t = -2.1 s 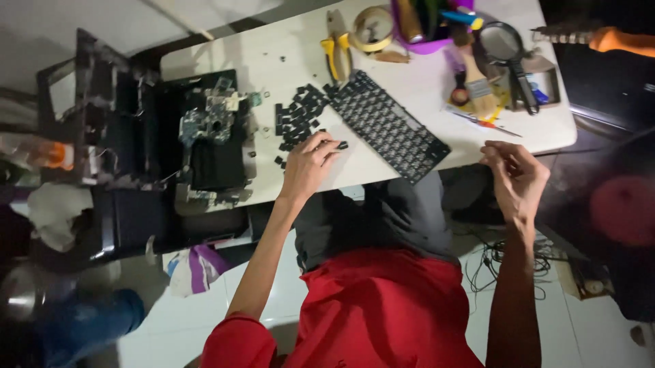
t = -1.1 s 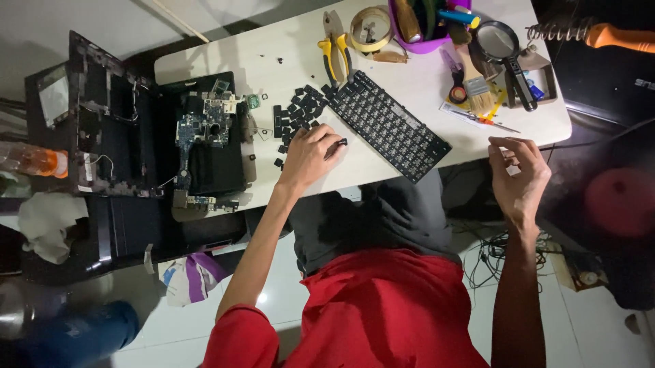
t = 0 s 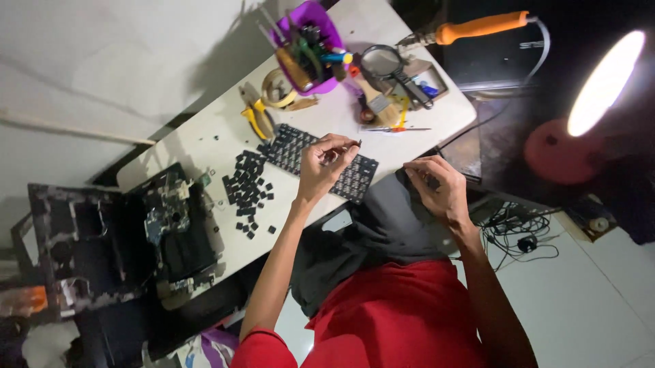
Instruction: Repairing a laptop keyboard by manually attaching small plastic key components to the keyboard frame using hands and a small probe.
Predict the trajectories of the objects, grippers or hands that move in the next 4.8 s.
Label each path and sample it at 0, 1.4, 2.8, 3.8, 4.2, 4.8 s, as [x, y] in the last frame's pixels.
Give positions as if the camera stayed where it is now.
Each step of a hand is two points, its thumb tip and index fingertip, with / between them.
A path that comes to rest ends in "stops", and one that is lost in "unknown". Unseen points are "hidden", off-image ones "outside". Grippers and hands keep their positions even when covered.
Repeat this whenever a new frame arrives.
small orange-handled screwdriver: [397, 130] [396, 129] [417, 164] [399, 181] [395, 178] [392, 176]
wide black keycap: [356, 143] [276, 187] [271, 185] stops
left hand: [356, 150]/[357, 147] [278, 191]/[273, 187] [376, 175]/[370, 166] [371, 179]/[365, 165] stops
right hand: [408, 170]/[405, 166] [403, 134]/[406, 127] [418, 173]/[416, 161] [398, 188]/[396, 179] [395, 185]/[393, 179] [393, 179]/[393, 178]

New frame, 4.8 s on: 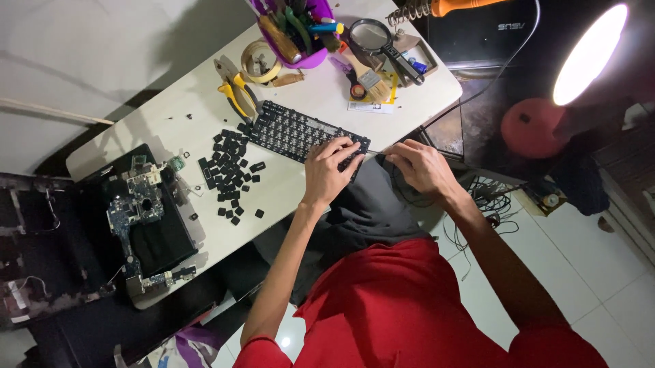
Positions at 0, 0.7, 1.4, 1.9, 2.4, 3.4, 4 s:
small orange-handled screwdriver: [385, 154] [384, 154] [384, 160] [382, 160] [377, 164] stops
right hand: [388, 156]/[387, 156] [385, 160]/[387, 159] [388, 166]/[388, 162] [389, 164]/[389, 163] [381, 175]/[380, 170] [380, 176]/[379, 173] [377, 170]/[378, 166]

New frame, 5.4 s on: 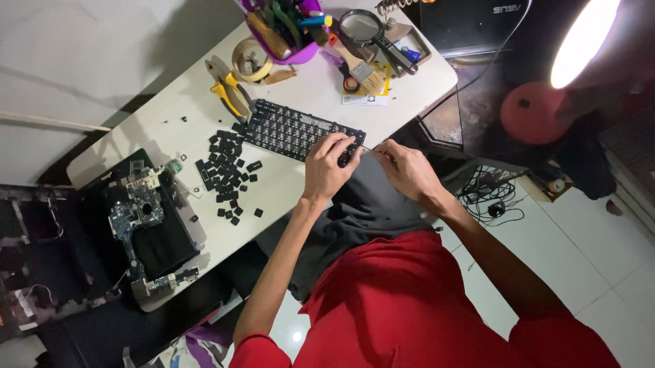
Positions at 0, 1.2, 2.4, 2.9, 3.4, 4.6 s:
small orange-handled screwdriver: [379, 152] [377, 153] [362, 141] [361, 157] [354, 174] [356, 170]
left hand: [361, 148]/[354, 139] [360, 147]/[343, 142] [359, 176]/[344, 161] [334, 190]/[328, 170] [333, 187]/[329, 172] [331, 185]/[328, 170]
right hand: [378, 159]/[379, 153] [374, 157]/[378, 153] [357, 148]/[362, 142] [366, 162]/[366, 155] [360, 180]/[363, 180] [352, 176]/[350, 171]

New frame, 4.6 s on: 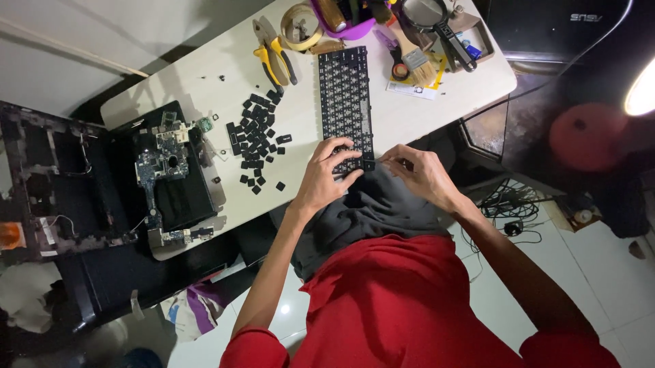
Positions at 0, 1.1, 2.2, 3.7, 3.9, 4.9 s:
black laptop keyboard: [346, 111] [346, 111] [345, 110] [345, 111] [344, 113] [382, 130]
small orange-handled screwdriver: [389, 160] [389, 158] [386, 158] [390, 159] [399, 160] [463, 127]
left hand: [360, 172]/[360, 155] [360, 171]/[359, 155] [360, 170]/[360, 154] [361, 171]/[358, 156] [365, 170]/[361, 155] [407, 185]/[418, 116]
right hand: [384, 166]/[382, 161] [388, 156]/[388, 155] [384, 161]/[379, 158] [387, 163]/[389, 161] [395, 165]/[402, 167] [455, 132]/[455, 140]

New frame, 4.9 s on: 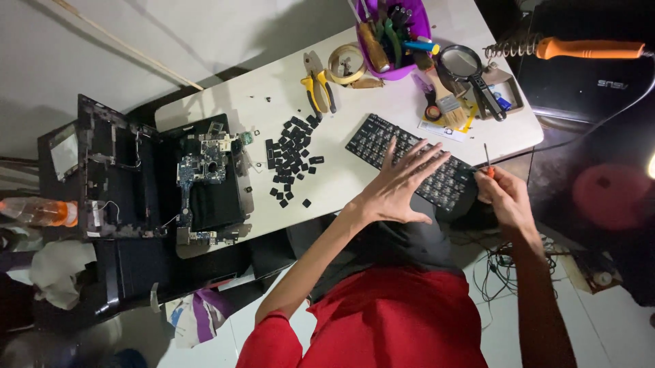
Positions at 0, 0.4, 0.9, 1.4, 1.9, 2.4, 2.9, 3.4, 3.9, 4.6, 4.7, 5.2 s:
black laptop keyboard: [411, 164] [406, 173] [373, 172] [373, 177] [372, 178] [375, 177] [373, 178] [372, 178] [370, 178] [383, 183] [384, 185] [380, 189]
small orange-handled screwdriver: [490, 171] [485, 161] [467, 157] [431, 162] [419, 148] [412, 152] [410, 150] [413, 148] [416, 155] [415, 189] [415, 193] [399, 198]
left hand: [431, 219]/[449, 154] [426, 207]/[448, 148] [416, 170]/[380, 133] [400, 143]/[378, 119] [391, 141]/[391, 127] [391, 138]/[392, 126] [391, 140]/[392, 126] [390, 141]/[395, 124] [390, 139]/[400, 125] [381, 138]/[379, 126] [380, 138]/[379, 127] [391, 140]/[388, 129]
right hand: [482, 174]/[481, 181] [474, 166]/[477, 175] [473, 165]/[459, 156] [428, 167]/[426, 157] [418, 155]/[419, 148] [411, 157]/[413, 151] [415, 156]/[411, 148] [414, 152]/[415, 148] [413, 160]/[416, 154] [417, 182]/[424, 179] [402, 195]/[411, 192] [390, 200]/[396, 204]

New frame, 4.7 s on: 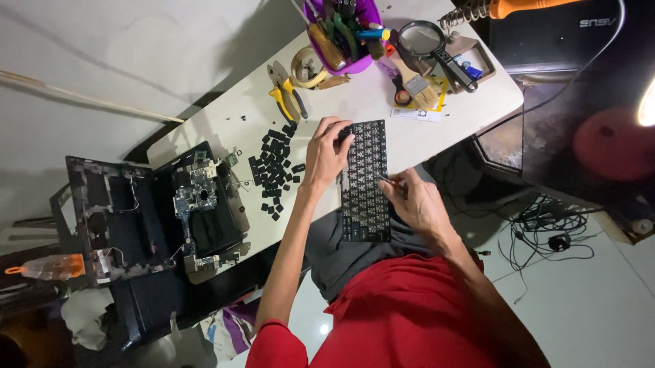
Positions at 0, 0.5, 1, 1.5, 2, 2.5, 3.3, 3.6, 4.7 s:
black laptop keyboard: [364, 181] [362, 185] [366, 179] [385, 167] [388, 166] [396, 163] [407, 148] [403, 148] [404, 156]
small orange-handled screwdriver: [396, 184] [384, 190] [391, 186] [411, 182] [411, 182] [420, 166] hidden hidden hidden
left hand: [352, 135]/[350, 123] [362, 135]/[358, 124] [359, 134]/[359, 119] [381, 116]/[385, 103] [381, 119]/[386, 102] [371, 125]/[371, 107] [352, 149]/[348, 136] [362, 155]/[362, 142] [338, 151]/[339, 142]
right hand: [382, 188]/[393, 183] [375, 195]/[382, 197] [382, 188]/[387, 193] [400, 179]/[403, 187] [401, 180]/[403, 183] [412, 174]/[414, 172] [403, 153]/[405, 141] [383, 167]/[391, 152] [378, 164]/[378, 158]

